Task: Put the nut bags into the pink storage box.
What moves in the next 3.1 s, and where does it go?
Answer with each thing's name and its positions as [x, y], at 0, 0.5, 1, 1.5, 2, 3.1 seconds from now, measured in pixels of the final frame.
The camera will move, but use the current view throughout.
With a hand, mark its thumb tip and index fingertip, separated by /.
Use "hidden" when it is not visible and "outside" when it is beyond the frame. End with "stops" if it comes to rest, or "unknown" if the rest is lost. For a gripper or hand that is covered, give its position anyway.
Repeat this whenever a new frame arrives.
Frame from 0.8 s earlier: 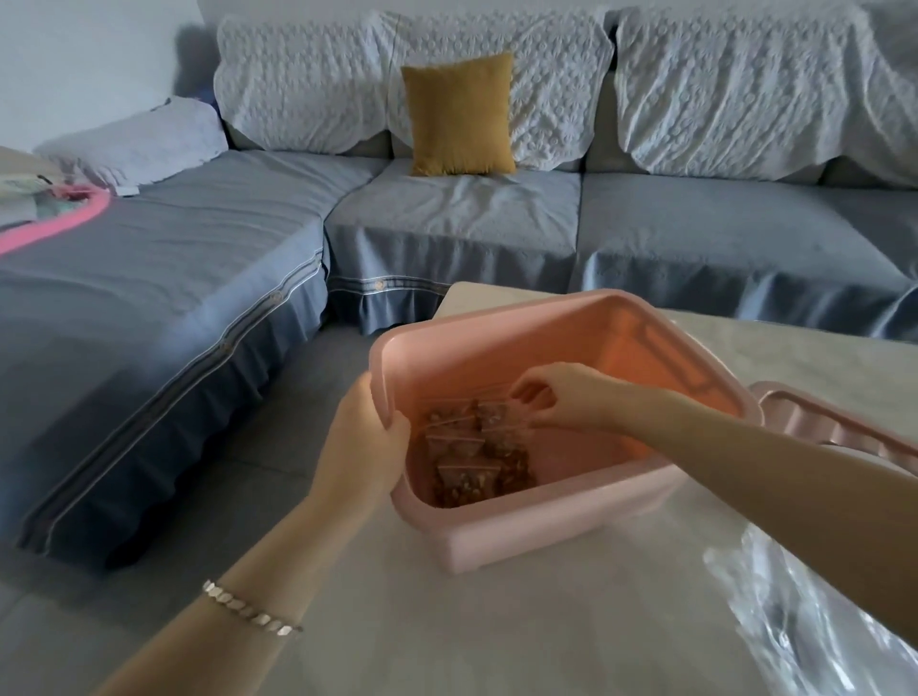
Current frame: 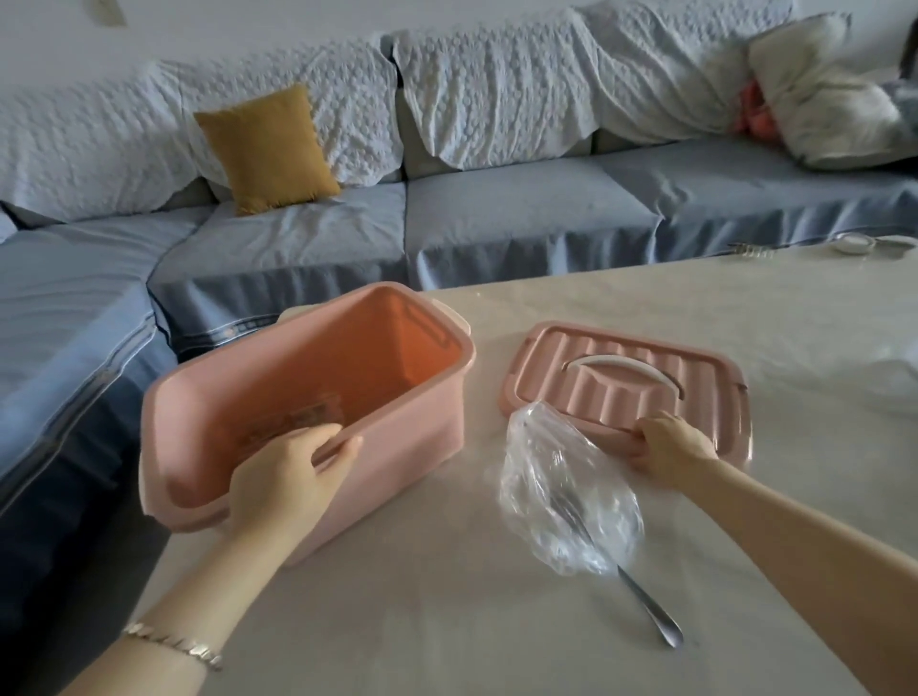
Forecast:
pink storage box: [316, 423] [310, 417] [295, 462] stops
pink lid with white handle: [625, 392] [641, 327] [307, 346] [295, 376] [305, 379] [302, 381]
left hand: [356, 427]/[336, 411] [360, 442]/[338, 443] [144, 397]/[93, 366] [185, 478]/[163, 457] [186, 456]/[174, 438] [177, 470]/[173, 459]
right hand: [631, 453]/[634, 443] [639, 375]/[651, 377] [387, 391]/[382, 363] [424, 339]/[419, 315] [441, 321]/[427, 315] [414, 387]/[455, 363]

